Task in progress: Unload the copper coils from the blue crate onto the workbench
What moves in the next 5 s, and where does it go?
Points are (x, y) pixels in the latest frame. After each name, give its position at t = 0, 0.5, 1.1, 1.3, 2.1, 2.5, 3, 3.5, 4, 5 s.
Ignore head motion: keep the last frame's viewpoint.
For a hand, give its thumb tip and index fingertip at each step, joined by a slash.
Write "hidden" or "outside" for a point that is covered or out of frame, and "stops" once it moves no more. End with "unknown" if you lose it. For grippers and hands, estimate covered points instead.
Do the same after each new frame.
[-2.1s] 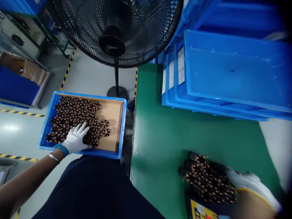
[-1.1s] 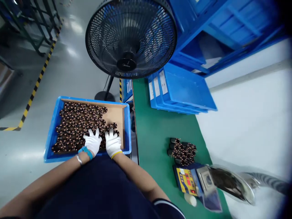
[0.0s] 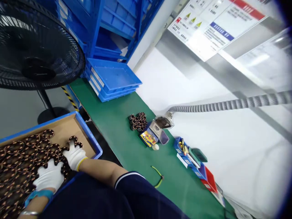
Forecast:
bunch of copper coils: (62, 156) (61, 158) (89, 124) (97, 116) (131, 109) (130, 113) stops
bunch of copper coils: hidden hidden hidden hidden hidden (57, 134) (33, 154) (17, 159) (14, 160) (20, 153)

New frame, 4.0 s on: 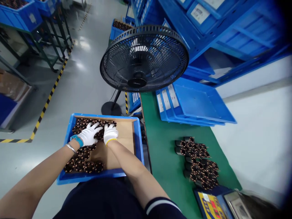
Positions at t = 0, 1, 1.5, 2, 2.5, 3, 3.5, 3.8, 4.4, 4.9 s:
bunch of copper coils: (99, 130) (103, 127) (109, 130) (145, 134) (201, 160) (215, 155) hidden hidden hidden hidden
bunch of copper coils: hidden hidden hidden hidden hidden hidden (92, 159) (86, 158) (87, 154) (86, 160)
left hand: (95, 139)/(102, 128) (98, 133)/(101, 132) (102, 136)/(105, 136) (130, 137)/(131, 133) (179, 150)/(178, 152) (192, 154)/(192, 151) (92, 167)/(85, 151) (83, 168)/(81, 153) (86, 166)/(84, 153) (87, 170)/(80, 158)
right hand: (107, 132)/(107, 124) (106, 131)/(106, 126) (111, 132)/(110, 130) (140, 140)/(143, 131) (186, 164)/(186, 157) (191, 158)/(199, 154) (113, 171)/(108, 155) (94, 171)/(87, 158) (95, 159)/(90, 154) (99, 158)/(90, 154)

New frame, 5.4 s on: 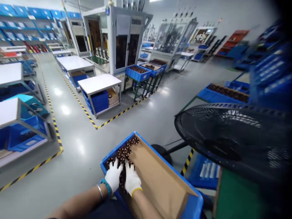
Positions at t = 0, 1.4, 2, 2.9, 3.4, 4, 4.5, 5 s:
bunch of copper coils: (121, 167) (136, 172) outside hidden hidden hidden hidden hidden
small bunch of copper coils: (130, 145) (130, 145) (130, 145) (130, 145) (131, 142) (130, 162) outside outside
left hand: (115, 177)/(122, 164) (129, 176)/(133, 176) outside (132, 166)/(131, 151) (121, 154)/(129, 150) (118, 161)/(123, 161) outside outside
right hand: (131, 178)/(126, 161) (136, 186)/(142, 175) outside outside/(158, 208) (129, 152)/(130, 142) (132, 166)/(135, 161) outside outside

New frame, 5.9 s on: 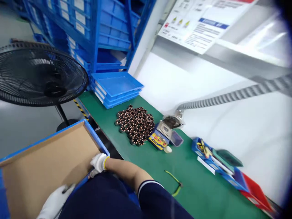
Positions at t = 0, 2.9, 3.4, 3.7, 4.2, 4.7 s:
brown cardboard sheet: (50, 170) hidden hidden (204, 186) stops

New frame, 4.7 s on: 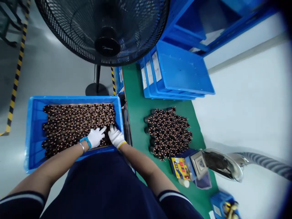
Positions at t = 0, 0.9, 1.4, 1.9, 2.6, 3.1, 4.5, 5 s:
handful of copper coils: (101, 134) (102, 128) (143, 108) (158, 105) (162, 105) (162, 105) hidden hidden
left hand: (98, 140)/(102, 138) (98, 134)/(102, 131) (144, 115)/(142, 114) (159, 111)/(159, 109) (115, 124)/(108, 118) (83, 141)/(75, 128) unknown
right hand: (109, 132)/(110, 127) (120, 144)/(120, 134) (133, 135)/(138, 125) (141, 120)/(149, 114) (148, 111)/(154, 109) (126, 113)/(129, 101) (109, 134)/(106, 131) (105, 143)/(104, 133)

